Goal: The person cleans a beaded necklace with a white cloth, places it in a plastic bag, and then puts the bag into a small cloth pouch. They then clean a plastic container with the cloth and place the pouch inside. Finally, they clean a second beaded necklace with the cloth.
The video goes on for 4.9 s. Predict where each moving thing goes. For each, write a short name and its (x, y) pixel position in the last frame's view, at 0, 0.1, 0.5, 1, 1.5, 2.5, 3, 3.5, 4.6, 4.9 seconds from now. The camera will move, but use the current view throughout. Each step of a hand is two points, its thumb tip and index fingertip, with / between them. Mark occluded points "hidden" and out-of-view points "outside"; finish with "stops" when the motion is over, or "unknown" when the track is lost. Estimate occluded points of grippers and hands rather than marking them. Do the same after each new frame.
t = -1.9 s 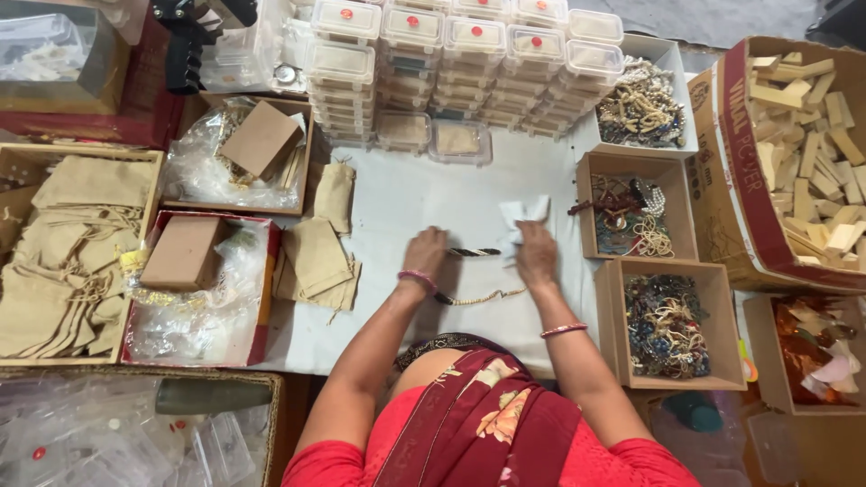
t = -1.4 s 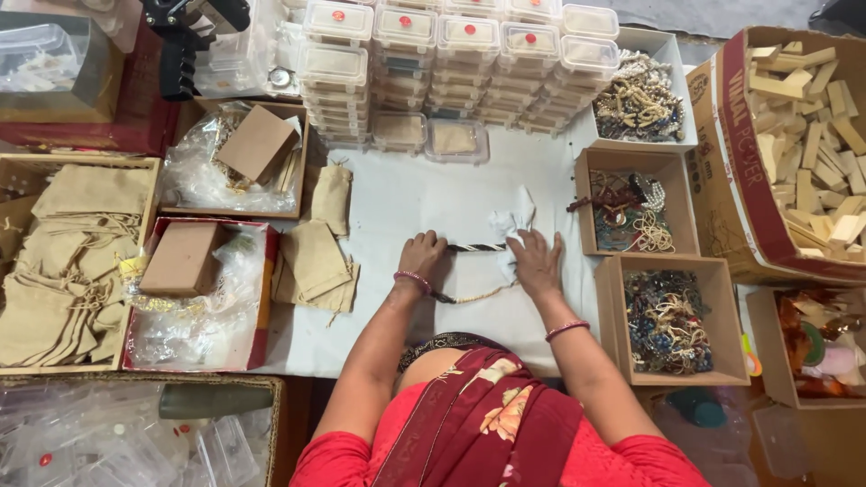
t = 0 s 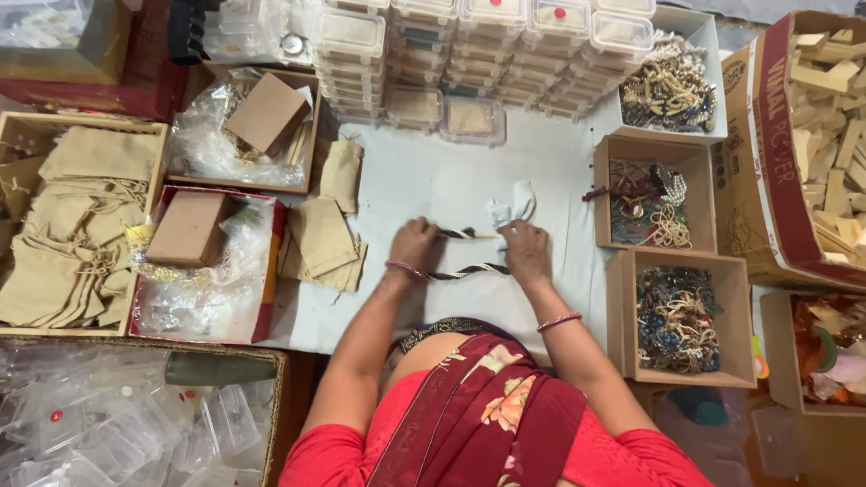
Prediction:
black and cream twisted beaded necklace: (468, 253) (465, 253) (471, 253) (463, 260) (467, 254) (475, 243) (481, 246) (474, 239) (491, 231) (479, 230)
white cleaning cloth: (511, 211) (520, 212) (519, 208) (463, 208) (532, 210) (445, 226) (525, 214) (514, 244) (450, 214) (531, 222)
left hand: (441, 239)/(436, 235) (424, 239)/(418, 232) (441, 241)/(439, 233) (436, 249)/(422, 235) (426, 241)/(411, 235) (413, 251)/(423, 231) (454, 248)/(454, 225) (410, 223)/(408, 212) (417, 223)/(409, 223) (413, 232)/(405, 222)
right hand: (514, 243)/(501, 229) (526, 241)/(514, 230) (515, 243)/(503, 228) (469, 248)/(452, 226) (533, 244)/(526, 227) (468, 264)/(447, 248) (537, 247)/(522, 227) (543, 263)/(526, 257) (475, 260)/(453, 239) (545, 258)/(531, 234)

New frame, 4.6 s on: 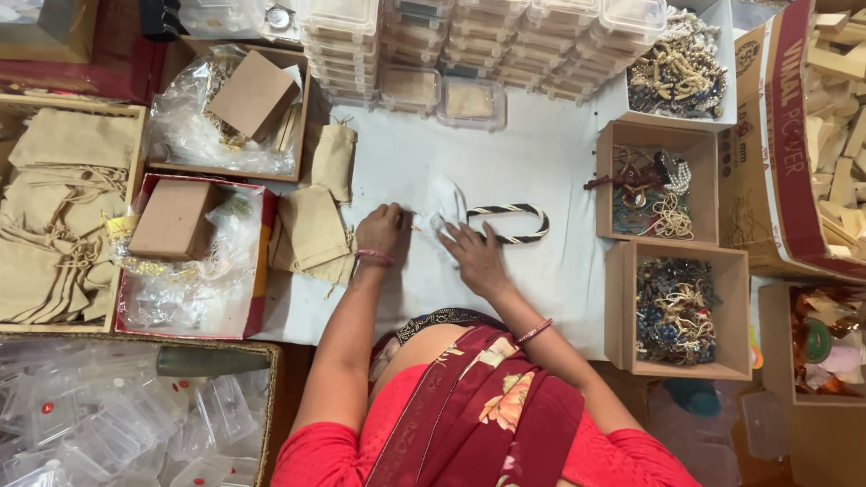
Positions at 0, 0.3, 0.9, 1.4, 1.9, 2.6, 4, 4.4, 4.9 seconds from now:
white cleaning cloth: (445, 206) (529, 213) (487, 210) (486, 202) (560, 195) (513, 186) (589, 224) stops
right hand: (471, 252)/(448, 231) (542, 250)/(528, 225) (479, 240)/(482, 209) (473, 225)/(466, 202) (543, 231)/(539, 202) (478, 233)/(482, 200) (522, 210)/(557, 173) (505, 211)/(527, 179) (513, 234)/(537, 201)

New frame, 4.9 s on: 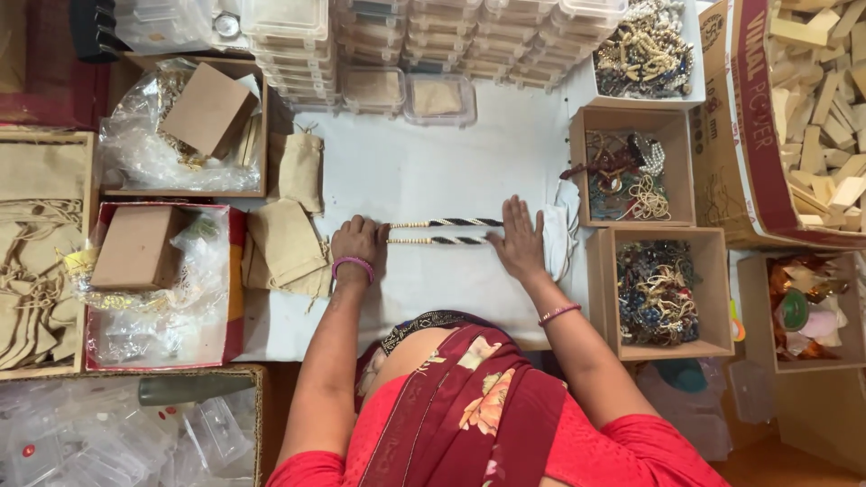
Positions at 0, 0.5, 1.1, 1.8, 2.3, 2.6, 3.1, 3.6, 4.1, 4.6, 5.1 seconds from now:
black and cream twisted beaded necklace: (452, 231) (444, 218) (461, 222) (440, 224) (442, 226) (454, 228) (443, 224) (445, 224) (449, 221) (432, 221) (406, 251)
white cleaning cloth: (559, 239) (559, 239) (574, 227) (444, 198) (460, 176) (431, 214) (488, 180) (483, 198) (537, 234) stops
left hand: (386, 227)/(374, 231) (389, 232)/(374, 234) (387, 226)/(378, 233) (377, 227)/(366, 235) (379, 230)/(362, 230) (373, 228)/(362, 230) (381, 229)/(367, 230) (376, 227)/(365, 230) (392, 201)/(396, 207) (418, 192)/(424, 211) (399, 191)/(403, 192)
right hand: (488, 234)/(509, 200) (493, 174)/(528, 163) (538, 251)/(548, 224) (453, 234)/(442, 208) (468, 213)/(466, 187) (427, 247)/(424, 219) (491, 210)/(489, 194) (481, 231)/(482, 203) (475, 220)/(492, 190) (443, 193)/(443, 189) (403, 258)/(417, 252)

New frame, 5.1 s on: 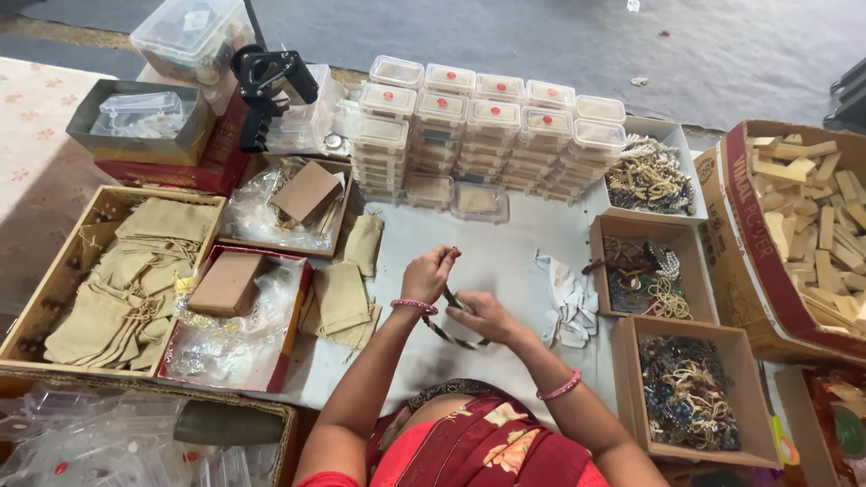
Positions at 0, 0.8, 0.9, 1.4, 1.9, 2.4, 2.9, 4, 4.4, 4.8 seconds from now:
black and cream twisted beaded necklace: (453, 304) (467, 296) (459, 287) (454, 292) (467, 309) (456, 274) (467, 273) (443, 266) (461, 284) (466, 294)
left hand: (454, 250)/(456, 254) (463, 259)/(466, 292) (457, 257)/(472, 281) (454, 253)/(443, 258) (469, 269)/(475, 307) (450, 262)/(460, 256) (473, 288)/(471, 264) (437, 264)/(439, 247) (476, 279)/(461, 273) (484, 322)/(481, 291)
right hand: (450, 312)/(462, 310) (482, 272)/(474, 287) (479, 277)/(466, 287) (453, 309)/(454, 305) (481, 287)/(479, 291) (467, 288)/(466, 283) (472, 304)/(479, 302) (471, 304)/(455, 291) (474, 318)/(461, 301) (484, 302)/(488, 291)

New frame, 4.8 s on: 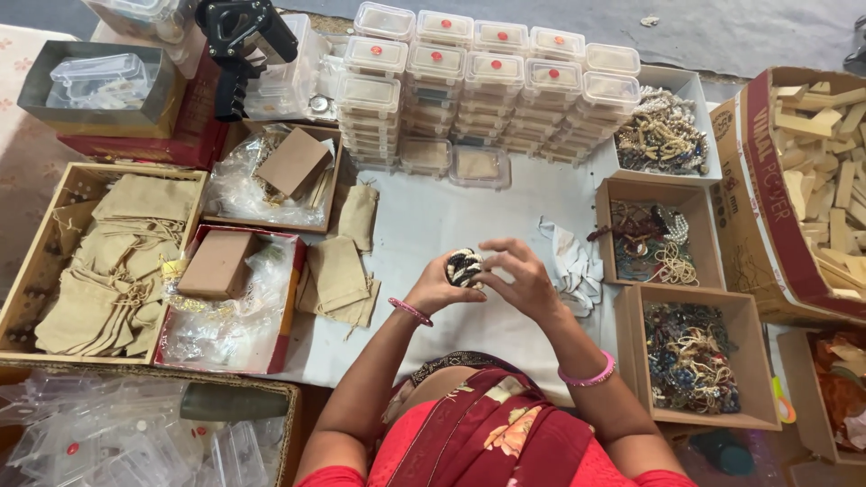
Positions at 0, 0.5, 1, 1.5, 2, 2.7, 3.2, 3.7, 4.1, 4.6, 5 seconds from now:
black and cream twisted beaded necklace: (463, 268) (462, 268) (461, 261) (491, 267) (475, 263) (474, 263) (483, 261) (499, 271) (509, 278) (489, 286) (483, 293)
left hand: (482, 296)/(479, 264) (484, 286)/(469, 268) (485, 274)/(466, 249) (495, 289)/(478, 242) (485, 274)/(466, 235) (474, 276)/(460, 239) (479, 275)/(470, 245) (369, 239)/(357, 226) (205, 234)/(196, 225) (249, 173)/(226, 163) (261, 183)/(243, 167)
right hand: (482, 276)/(486, 265) (474, 274)/(469, 249) (478, 258)/(495, 252) (509, 247)/(481, 243) (489, 249)/(473, 238) (485, 255)/(483, 237) (472, 261)/(478, 238) (502, 258)/(506, 237) (511, 265)/(517, 247) (489, 275)/(493, 258) (479, 281)/(485, 265)

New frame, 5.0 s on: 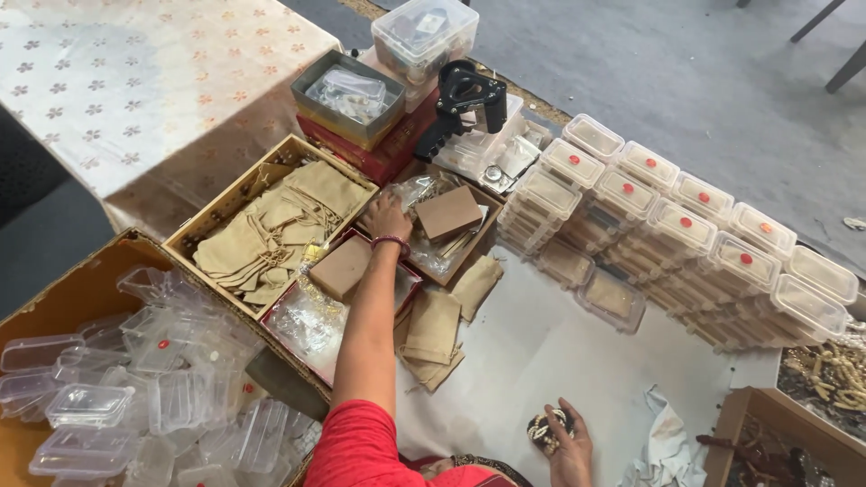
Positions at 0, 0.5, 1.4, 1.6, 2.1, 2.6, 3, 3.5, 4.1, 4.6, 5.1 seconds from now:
black and cream twisted beaded necklace: (548, 430) (553, 419) (569, 424) (583, 424) (556, 433) (557, 435) (564, 422) (570, 418) (555, 403) stops
small clear plastic bag: (411, 193) (458, 218) (551, 364) (551, 365) (557, 382) (554, 389) (539, 375) (536, 379) (534, 376) (536, 374) (548, 379)
left hand: (407, 221)/(400, 201) (439, 240)/(432, 215) (531, 338)/(535, 321) (536, 354)/(529, 313) (551, 395)/(559, 386) (535, 393)/(542, 391) (548, 423)/(569, 407) (542, 435)/(571, 401) (546, 426)/(571, 399) (543, 411)/(566, 383) (540, 396)/(569, 393)
right hand: (551, 416)/(561, 402) (558, 411)/(563, 390) (582, 418)/(578, 390) (595, 415)/(597, 389) (556, 427)/(560, 406) (548, 428)/(579, 415) (563, 410)/(573, 398) (574, 405)/(583, 402) (563, 406)/(571, 383) (562, 404)/(575, 385) (550, 416)/(575, 391)

